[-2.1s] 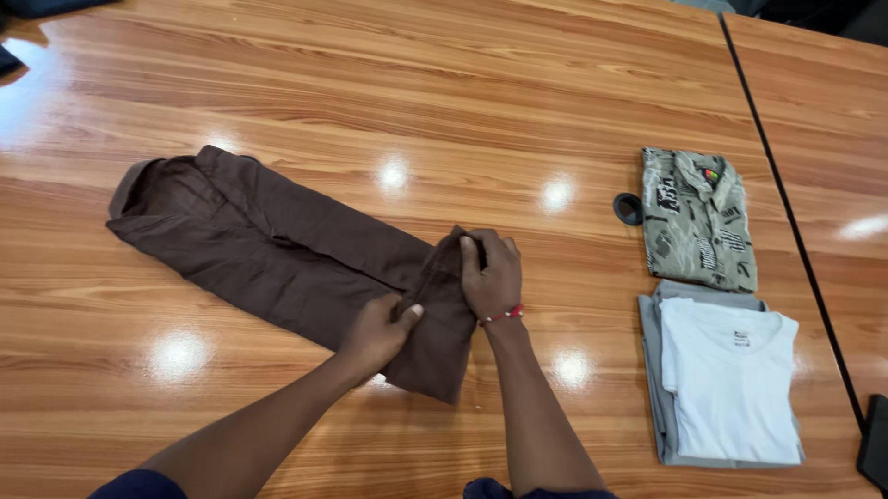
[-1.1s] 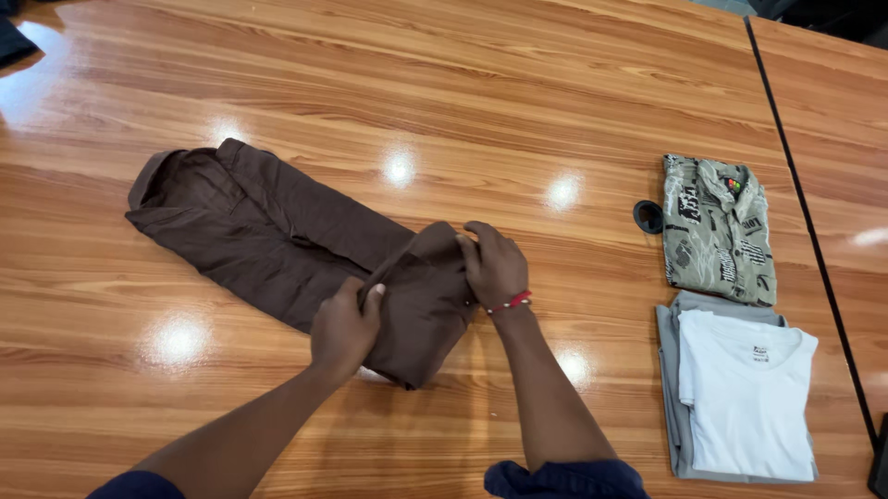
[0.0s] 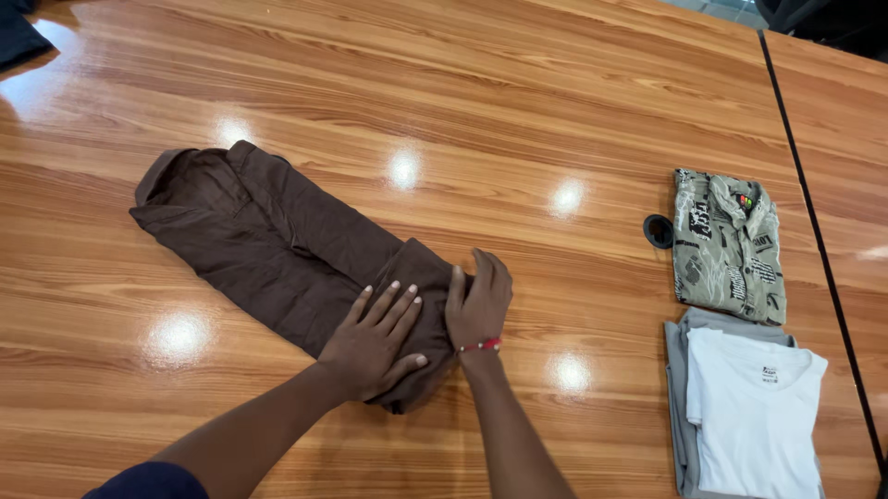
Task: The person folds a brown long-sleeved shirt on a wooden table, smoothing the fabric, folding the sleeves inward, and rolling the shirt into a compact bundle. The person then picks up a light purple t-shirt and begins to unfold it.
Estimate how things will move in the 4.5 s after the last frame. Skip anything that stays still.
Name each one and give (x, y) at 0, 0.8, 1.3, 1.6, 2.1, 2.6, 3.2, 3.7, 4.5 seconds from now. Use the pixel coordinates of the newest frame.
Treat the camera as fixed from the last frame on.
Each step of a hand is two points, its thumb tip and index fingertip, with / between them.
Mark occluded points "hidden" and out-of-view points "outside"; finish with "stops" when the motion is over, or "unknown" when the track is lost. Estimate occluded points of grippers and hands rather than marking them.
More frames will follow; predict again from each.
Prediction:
left hand: (425, 357)/(416, 299) (406, 418)/(415, 345) (376, 392)/(407, 329) (364, 402)/(402, 323) (351, 392)/(387, 324) (369, 363)/(378, 325) (402, 351)/(408, 294) (444, 291)/(445, 251) (428, 268)/(421, 265)
right hand: (455, 268)/(474, 249) (457, 336)/(480, 310) (398, 390)/(441, 337) (410, 400)/(419, 342) (409, 408)/(424, 342) (404, 375)/(433, 332) (410, 347)/(447, 316) (485, 297)/(471, 276) (465, 289)/(468, 294)

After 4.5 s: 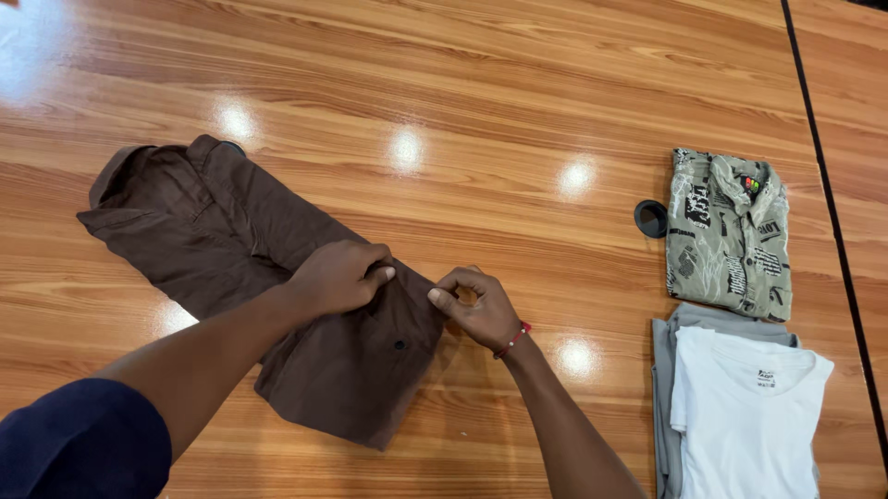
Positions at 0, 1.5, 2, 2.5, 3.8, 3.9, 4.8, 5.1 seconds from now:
brown collared shirt: (271, 280) (303, 283) (295, 277) (280, 267) (238, 319) (238, 326) (133, 318) (107, 287)
left hand: (390, 274)/(385, 270) (391, 337)/(398, 293) (371, 344)/(382, 289) (350, 347)/(362, 291) (356, 313)/(344, 247) (322, 304)/(295, 245) (38, 235)/(119, 244) outside/(98, 256)
right hand: (429, 297)/(435, 301) (396, 324)/(418, 293) (387, 322)/(416, 291) (365, 344)/(405, 313) (423, 345)/(464, 338) (423, 343)/(465, 336) (174, 267)/(231, 241) (1, 268)/(50, 250)

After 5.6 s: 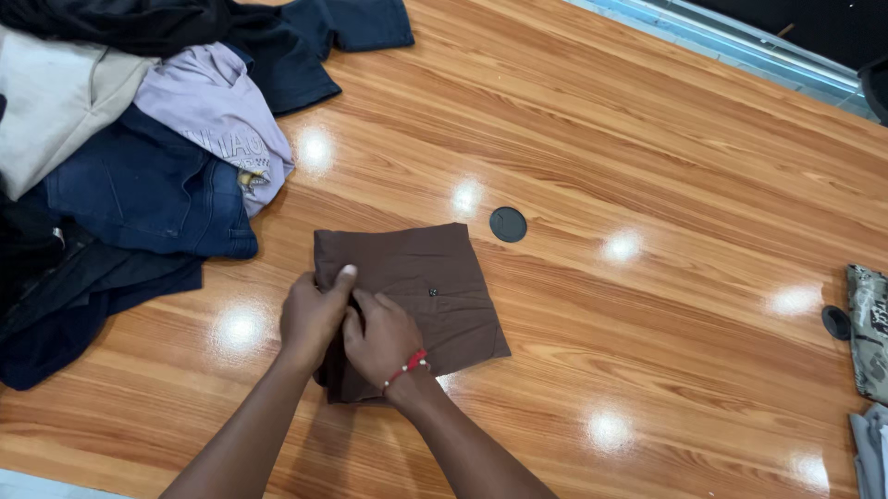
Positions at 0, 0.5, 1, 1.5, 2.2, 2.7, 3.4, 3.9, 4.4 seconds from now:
brown collared shirt: (408, 302) (402, 307) (395, 302) (392, 301) (395, 309) (421, 310) (516, 390) (507, 383) (508, 390)
left hand: (350, 272)/(335, 289) (341, 278)/(359, 282) (322, 272)/(298, 284) (317, 292)/(301, 291) (338, 313)/(298, 294) (359, 327)/(354, 292) (500, 328)/(504, 312) (504, 316)/(475, 299) (503, 309)/(485, 312)
right hand: (350, 312)/(354, 299) (425, 342)/(451, 330) (427, 351)/(429, 353) (433, 319)/(472, 322) (396, 357)/(418, 318) (424, 397)/(408, 334) (577, 329)/(565, 336) (617, 361)/(611, 376) (563, 382)/(569, 392)

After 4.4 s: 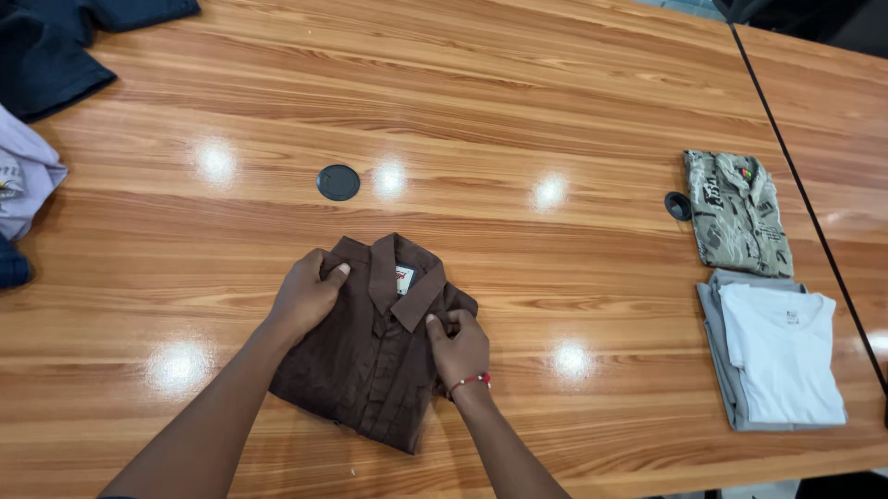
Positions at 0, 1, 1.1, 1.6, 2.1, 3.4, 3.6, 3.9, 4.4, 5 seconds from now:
brown collared shirt: (375, 344) (374, 333) (369, 329) (356, 339) (364, 328) (382, 315) (381, 314) stops
left hand: (346, 267)/(333, 275) (354, 271)/(355, 283) (341, 261)/(344, 276) (341, 273)/(318, 294) (334, 265)/(333, 283) (351, 243)/(334, 252) (347, 237)/(333, 244) (345, 228)/(334, 239) (379, 254)/(369, 223) (378, 259)/(369, 224)
right hand: (430, 319)/(441, 327) (459, 325)/(449, 339) (465, 322)/(455, 331) (446, 334)/(444, 351) (433, 333)/(433, 308) (470, 281)/(477, 290) (470, 279)/(473, 292) (467, 282)/(476, 289) (406, 273)/(435, 250) (401, 280)/(434, 252)

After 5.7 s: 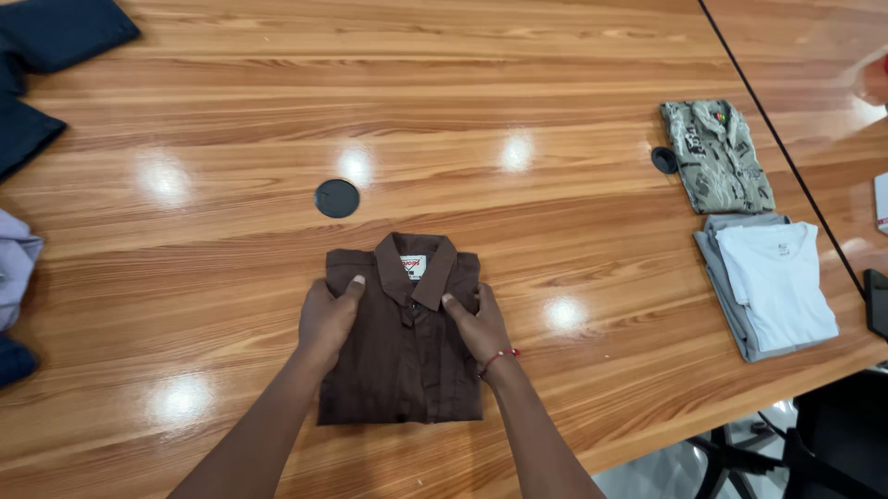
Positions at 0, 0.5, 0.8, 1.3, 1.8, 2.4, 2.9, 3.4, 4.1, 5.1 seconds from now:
brown collared shirt: (402, 333) (402, 346) (402, 345) (397, 340) (402, 350) (489, 340) (577, 306) (576, 299) (676, 240) (785, 157)
left hand: (362, 279)/(345, 292) (338, 309)/(317, 329) (332, 309)/(326, 324) (344, 304)/(329, 313) (347, 306)/(328, 315) (442, 305)/(442, 304) (539, 277)/(531, 274) (556, 272)/(503, 235) (657, 202)/(620, 160) (779, 127)/(737, 108)
right hand: (445, 296)/(460, 285) (458, 285)/(480, 257) (453, 304)/(481, 294) (439, 318)/(447, 276) (440, 328)/(447, 288) (512, 297)/(522, 276) (604, 263)/(613, 242) (598, 269)/(608, 239) (696, 213)/(700, 189) (814, 140)/(826, 118)

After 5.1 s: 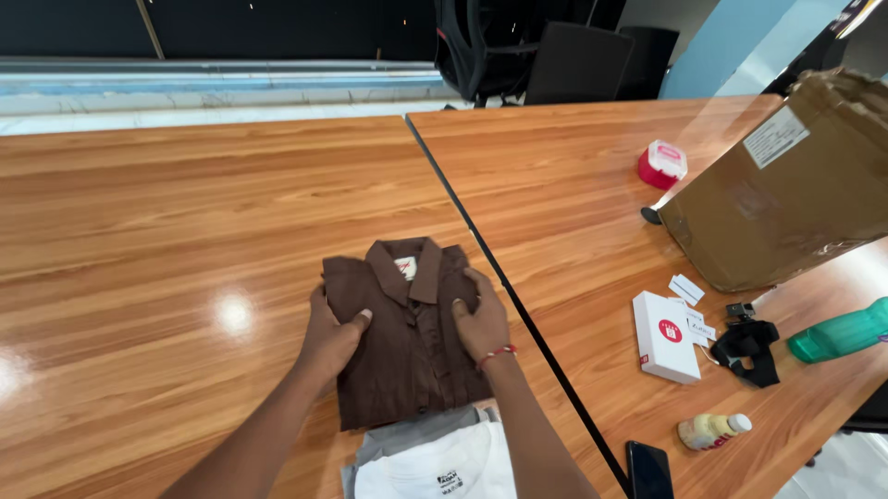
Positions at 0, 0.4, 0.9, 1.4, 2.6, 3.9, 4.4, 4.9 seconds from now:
brown collared shirt: (407, 337) (404, 338) (397, 320) (397, 320) (397, 320) (397, 320) (397, 320) hidden
left hand: (370, 309)/(333, 284) (400, 340)/(392, 306) (397, 343)/(388, 306) (394, 366)/(376, 325) outside/(177, 483) outside outside outside
right hand: (455, 301)/(467, 269) (410, 330)/(425, 294) (403, 329)/(414, 296) (402, 343)/(429, 307) outside outside outside outside

